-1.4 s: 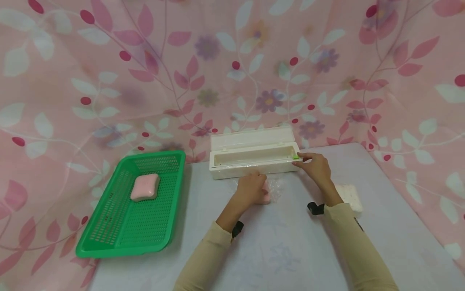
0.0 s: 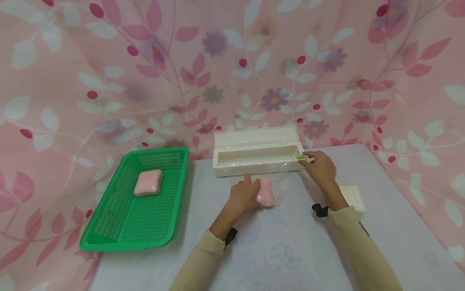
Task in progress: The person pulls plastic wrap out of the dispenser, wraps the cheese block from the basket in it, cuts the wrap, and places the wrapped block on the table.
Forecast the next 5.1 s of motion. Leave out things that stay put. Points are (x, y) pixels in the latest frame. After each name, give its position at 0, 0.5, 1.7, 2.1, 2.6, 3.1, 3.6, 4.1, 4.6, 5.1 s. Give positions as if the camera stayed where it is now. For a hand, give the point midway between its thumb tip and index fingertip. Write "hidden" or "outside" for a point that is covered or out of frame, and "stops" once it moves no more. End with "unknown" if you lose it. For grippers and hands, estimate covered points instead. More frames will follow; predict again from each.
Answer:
pink cheese block in clear plastic wrap: (263, 194) (262, 197) (261, 206) (262, 207) (261, 205) (259, 203) (260, 204) (259, 201) (259, 188) (259, 178)
left hand: (258, 198) (257, 201) (259, 208) (257, 211) (259, 203) (246, 217) (244, 214) (249, 207) (248, 187) (246, 172)
right hand: (300, 157) (279, 177) (265, 206) (264, 207) (264, 203) (266, 208) (268, 215) (267, 208) (266, 185) (266, 173)

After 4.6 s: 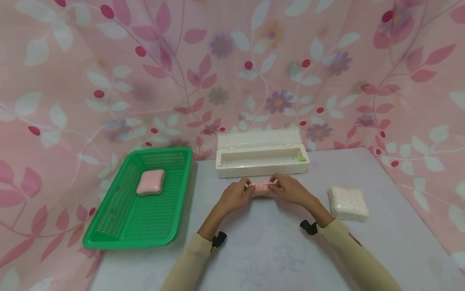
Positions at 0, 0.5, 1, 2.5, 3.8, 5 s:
pink cheese block in clear plastic wrap: (262, 189) (261, 179) (262, 178) (265, 177) (270, 178) (264, 174)
left hand: (251, 188) (249, 174) (253, 177) (256, 176) (273, 175) (301, 159)
right hand: (269, 187) (269, 174) (266, 173) (276, 174) (303, 160) (305, 158)

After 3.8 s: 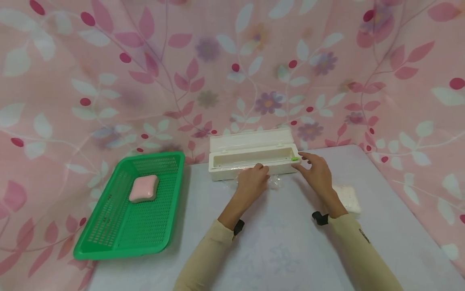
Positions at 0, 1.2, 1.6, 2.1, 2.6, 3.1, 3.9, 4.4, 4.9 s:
small green slide cutter: (295, 158) (294, 158) (296, 156) (295, 158) (295, 158) (283, 160) (277, 161) (269, 161) (243, 164)
left hand: (265, 175) (293, 159) (295, 157) (294, 158) (293, 159) (281, 161) (274, 163) (266, 163) (240, 166)

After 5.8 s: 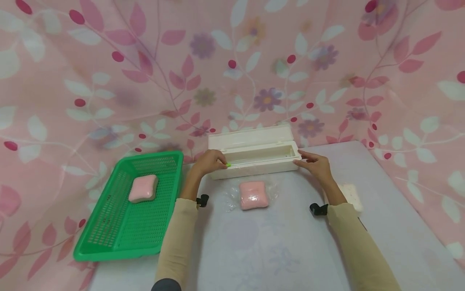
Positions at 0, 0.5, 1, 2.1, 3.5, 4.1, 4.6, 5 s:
small green slide cutter: (228, 166) (211, 168) (212, 168) hidden (211, 167) stops
left hand: (224, 167) (209, 168) (208, 167) (210, 172) (216, 175) (222, 184) (222, 206) (222, 210)
right hand: (297, 156) (298, 156) (297, 156) (267, 163) (264, 170) (272, 178) (282, 194) (282, 198)

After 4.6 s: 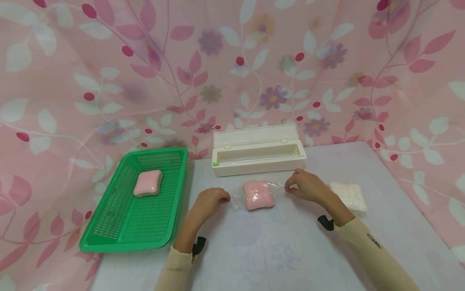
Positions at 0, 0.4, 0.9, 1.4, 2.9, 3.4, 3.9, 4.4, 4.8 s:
pink cheese block in clear plastic wrap: (259, 195) (259, 197) (259, 197) (260, 197) (261, 211) (263, 221) stops
left hand: (226, 202) (226, 207) (231, 200) (252, 211) (268, 191) (277, 203) (273, 202) (250, 231) (255, 245)
right hand: (286, 193) (286, 196) (282, 193) (270, 202) (273, 219) (274, 229) (281, 229) (277, 229) (275, 241)

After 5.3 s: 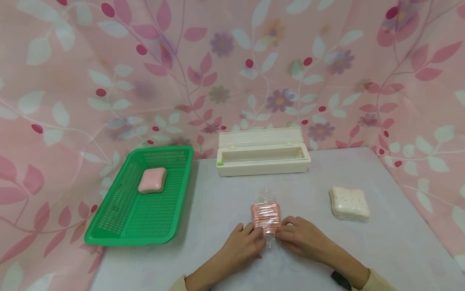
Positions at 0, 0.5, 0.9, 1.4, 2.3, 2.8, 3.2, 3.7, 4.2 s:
left hand: (259, 248) (255, 239) (255, 230) (255, 228) (259, 222) (261, 223) (255, 223) stops
right hand: (277, 242) (276, 235) (274, 229) (274, 227) (278, 219) (287, 205) (291, 204) (293, 206) (293, 208)

